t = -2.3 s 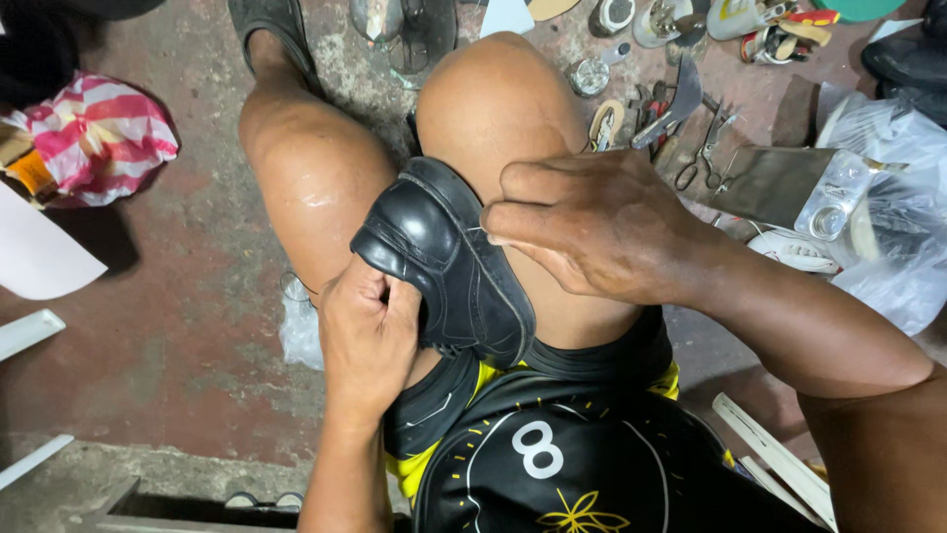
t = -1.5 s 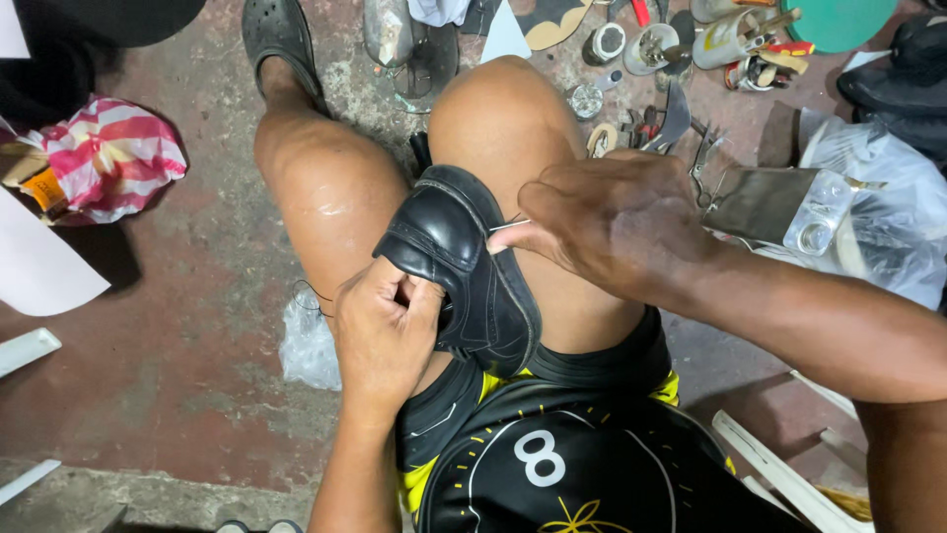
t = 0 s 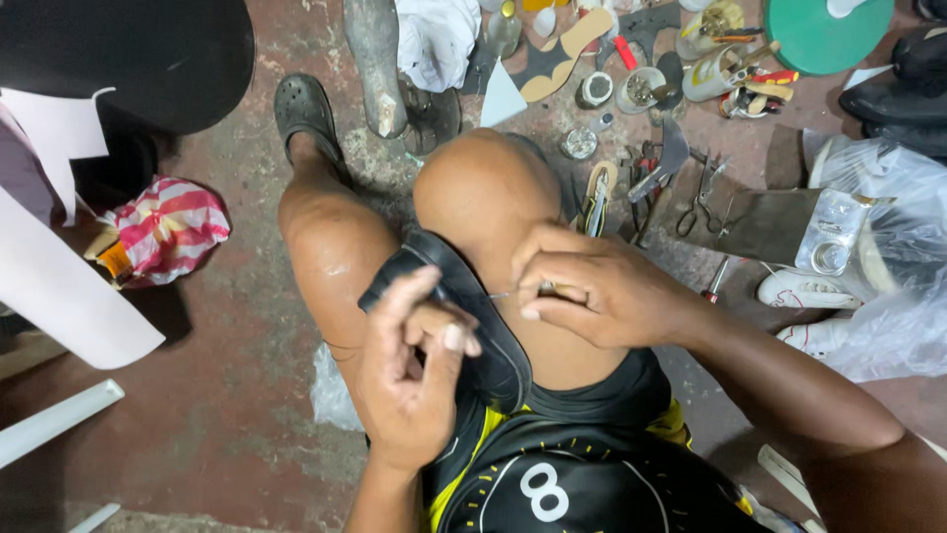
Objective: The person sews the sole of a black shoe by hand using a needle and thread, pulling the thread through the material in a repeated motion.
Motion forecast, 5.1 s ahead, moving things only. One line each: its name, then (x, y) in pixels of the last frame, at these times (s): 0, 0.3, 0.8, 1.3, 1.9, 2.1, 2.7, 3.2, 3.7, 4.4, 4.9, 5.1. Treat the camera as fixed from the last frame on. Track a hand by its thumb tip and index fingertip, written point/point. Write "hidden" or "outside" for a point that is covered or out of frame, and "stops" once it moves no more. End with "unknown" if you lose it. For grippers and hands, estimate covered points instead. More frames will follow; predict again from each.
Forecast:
black leather shoe: (462, 314) (438, 284) (457, 295) (459, 295) (450, 309) (446, 310) (439, 308) (454, 305) (448, 310) (459, 324) (456, 295) (456, 294)
sewing awl with brass handle: (545, 287) (536, 325) hidden hidden (515, 282) (502, 281) (496, 274) (516, 269) (523, 269) (471, 274) (592, 248) (618, 202)
black thread: (496, 296) (499, 341) (483, 315) (509, 229) (547, 215) (555, 215) (558, 202) (569, 210) (510, 283) (542, 212) (522, 249) (545, 267)
left hand: (455, 328)/(431, 275) (467, 317)/(481, 275) (521, 324)/(419, 218) (518, 314)/(416, 206) (428, 325)/(421, 326) (419, 331)/(402, 358) (391, 339)/(381, 319) (417, 311)/(415, 327) (416, 328)/(410, 320) (457, 314)/(435, 304) (452, 301)/(450, 289) (452, 305)/(450, 289)
right hand: (528, 321)/(536, 304) (535, 355)/(536, 340) (505, 268)/(497, 253) (598, 246)/(586, 215) (478, 340)/(477, 247) (453, 331)/(454, 246) (459, 328)/(458, 215) (495, 313)/(494, 241) (493, 288)/(514, 291) (439, 278)/(449, 279) (585, 253)/(584, 228) (605, 221)/(598, 189)

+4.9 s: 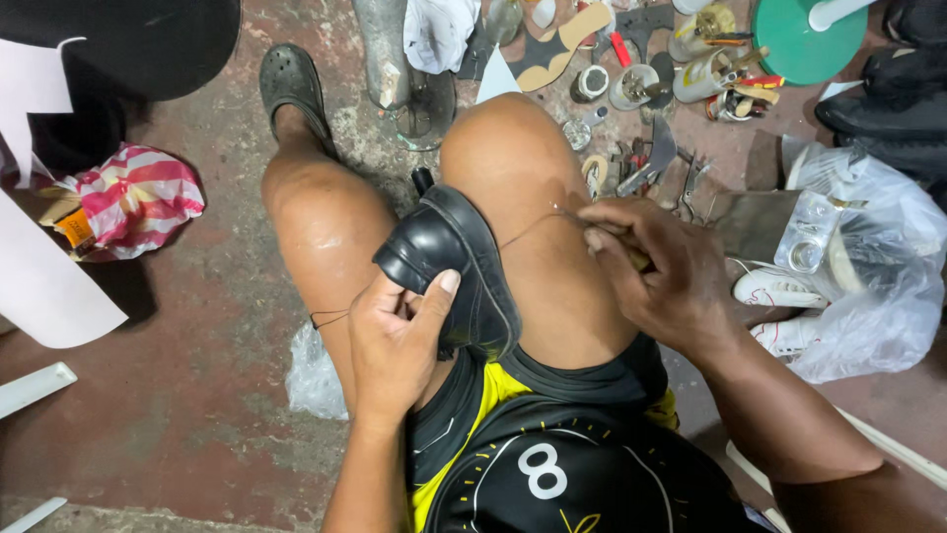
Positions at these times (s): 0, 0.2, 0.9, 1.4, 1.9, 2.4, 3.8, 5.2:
sewing awl with brass handle: (604, 228) (635, 181) (496, 253) (490, 246) (485, 249) (468, 239) (506, 252) (640, 218)
black thread: (530, 228) (555, 246) (341, 314) (341, 314) (341, 314) (341, 314) (331, 320) (541, 237)
left hand: (455, 279)/(452, 267) (455, 282)/(452, 267) (454, 279)/(454, 277) (465, 282)/(448, 309) (462, 287)/(437, 328) (456, 289)/(442, 316) (427, 279)/(440, 292) (389, 293)/(377, 282)
right hand: (596, 233)/(597, 208) (619, 201)/(616, 167) (523, 269)/(495, 241) (540, 279)/(501, 244) (513, 249)/(501, 242) (483, 249)/(492, 233) (517, 272)/(520, 252) (583, 217)/(637, 210)

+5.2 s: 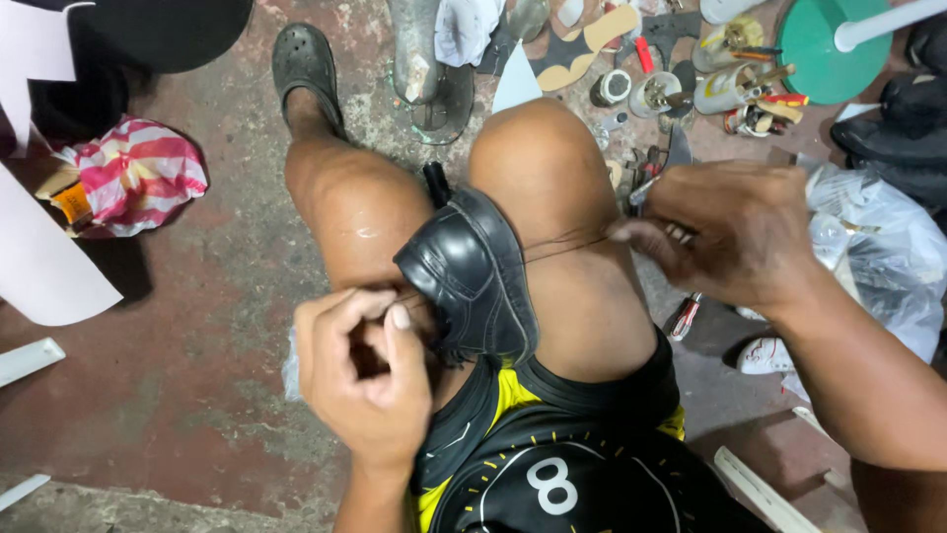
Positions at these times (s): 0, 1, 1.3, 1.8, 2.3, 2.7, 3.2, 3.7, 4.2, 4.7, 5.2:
black leather shoe: (471, 278) (464, 226) (494, 327) (510, 249) (493, 247) (479, 260) (487, 263) (486, 258) stops
sewing awl with brass handle: (673, 231) (638, 235) (630, 236) (586, 190) (586, 252) (594, 236) (546, 239) (566, 227) (548, 228) (537, 230) (558, 234)
black thread: (565, 243) (564, 233) (569, 266) (562, 221) (560, 178) (561, 174) (431, 280) (422, 284) (422, 281) (373, 251) (367, 228)
left hand: (411, 296)/(400, 285) (522, 250)/(513, 234) (490, 282)/(504, 216) (576, 299)/(500, 170) (553, 286)/(470, 167) (430, 289)/(435, 278) (402, 291)/(389, 271) (367, 294)/(376, 298) (330, 309)/(308, 358) (440, 268)/(403, 237) (435, 265)/(428, 286)
right hand: (613, 226)/(670, 222) (594, 289)/(595, 272) (607, 275)/(592, 259) (587, 202)/(595, 189) (619, 244)/(599, 204) (556, 276)/(547, 197) (505, 280)/(513, 196) (513, 270)/(518, 189) (497, 258)/(504, 187) (516, 277)/(532, 138) (514, 267)/(537, 197)

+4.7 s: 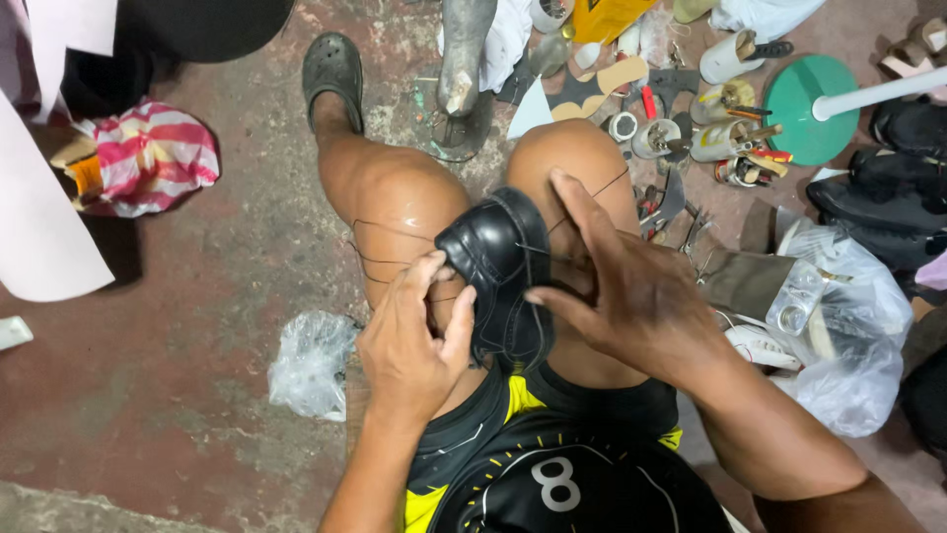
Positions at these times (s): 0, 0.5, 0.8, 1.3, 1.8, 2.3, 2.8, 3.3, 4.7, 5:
sewing awl with brass handle: (559, 259) (574, 266) (583, 270) (547, 273) (550, 244) (639, 279) (545, 260) (537, 252) (603, 250) (614, 250)
black thread: (392, 266) (386, 245) (389, 241) (572, 205) (591, 195) (586, 196) (586, 196) (586, 196) (400, 299) (463, 308)
left hand: (462, 287)/(434, 254) (454, 285)/(445, 304) (423, 293)/(414, 322) (449, 295)/(435, 283) (483, 297)/(460, 302) (517, 283)/(507, 271) (515, 284)/(504, 274) (518, 281)/(503, 268) (361, 323)/(332, 280) (449, 321)/(433, 312)
right hand: (534, 301)/(565, 177) (530, 293)/(557, 231) (554, 281)/(573, 271) (502, 278)/(522, 279) (514, 244)/(527, 255) (616, 272)/(597, 241) (573, 283)/(552, 251) (593, 304)/(553, 248) (579, 270)/(584, 253) (577, 267)/(587, 252)

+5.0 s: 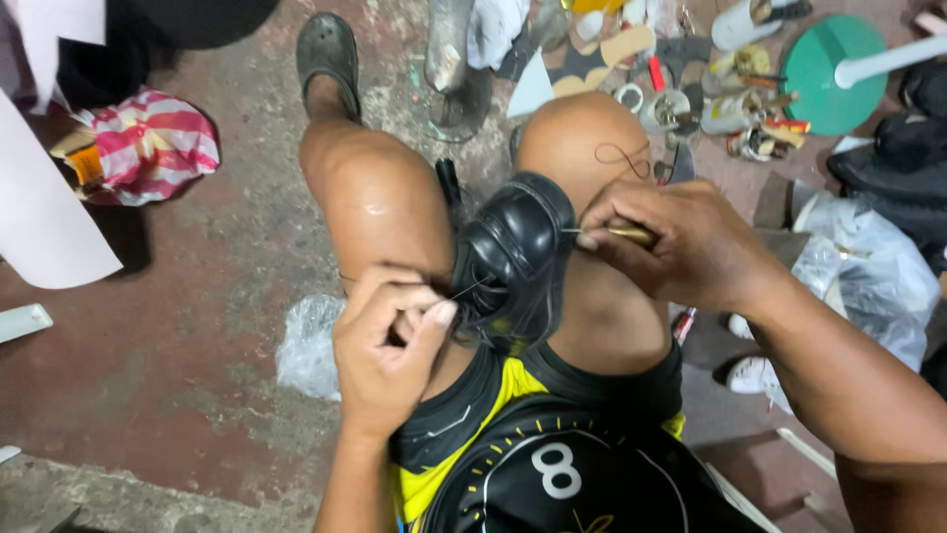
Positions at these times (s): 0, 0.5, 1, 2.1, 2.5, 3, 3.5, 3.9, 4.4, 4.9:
black leather shoe: (512, 262) (510, 264) (519, 275) (507, 267) (518, 230) (543, 265) (542, 266) (533, 258) (525, 262) (496, 264)
sewing awl with brass handle: (621, 231) (573, 242) (570, 245) (685, 214) (602, 241) (604, 255) (588, 249) (855, 21) (607, 249) (571, 230)
black thread: (466, 292) (602, 166) (604, 168) (584, 198) (586, 196) (576, 171) (546, 264) (581, 191) (572, 217) (457, 281)
left hand: (451, 305)/(434, 296) (470, 269)/(485, 273) (494, 279)/(503, 275) (439, 279)/(419, 265) (594, 251)/(581, 239) (517, 241)/(501, 206) (559, 273)/(553, 155) (582, 286)/(539, 150) (462, 274)/(462, 204) (448, 290)/(421, 319)
right hand: (583, 249)/(593, 233) (582, 258)/(588, 240) (583, 268)/(581, 238) (635, 225)/(695, 213) (616, 242)/(676, 233) (574, 279)/(586, 259) (555, 277)/(558, 246) (791, 59)/(831, 19) (592, 258)/(569, 208) (506, 278)/(515, 203)

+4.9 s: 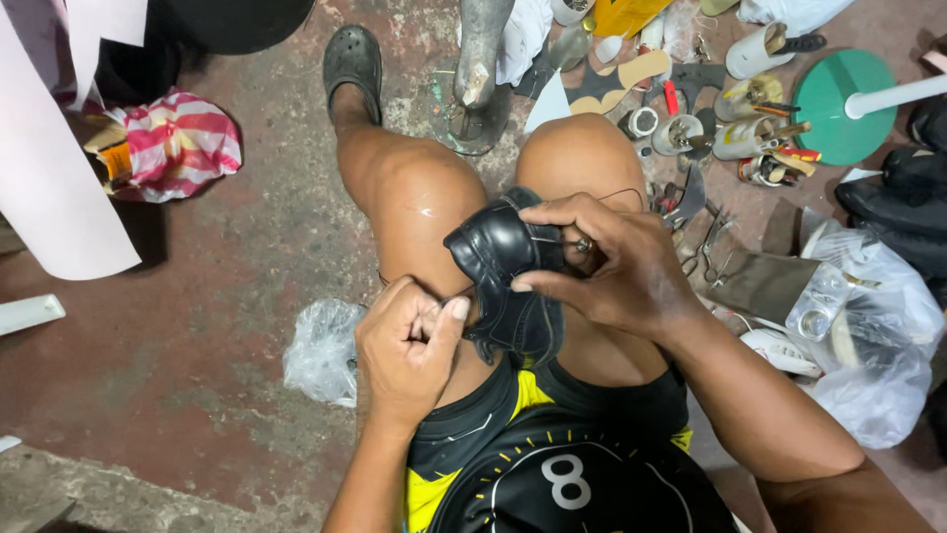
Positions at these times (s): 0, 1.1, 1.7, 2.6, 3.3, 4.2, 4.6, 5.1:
black leather shoe: (506, 275) (506, 272) (507, 274) (485, 280) (521, 272) (520, 264) (515, 268) (509, 280)
sewing awl with brass handle: (580, 244) (608, 240) (638, 255) (523, 258) (717, 215) (573, 258) (565, 251) (553, 271)
black thread: (466, 292) (556, 219) (566, 245) (513, 274) (627, 238) (415, 275) stops
left hand: (458, 300)/(431, 327) (471, 280)/(444, 287) (396, 284)/(412, 280) (458, 296)/(438, 324) (527, 273)/(526, 256) (535, 280)/(526, 266) (534, 282)/(516, 298) (530, 290)/(524, 297)
right hand: (515, 289)/(527, 217) (564, 292)/(569, 165) (589, 266)/(610, 269) (484, 248)/(514, 253) (754, 212)/(728, 214) (612, 299)/(588, 252) (603, 282)/(580, 249) (573, 281)/(581, 275)

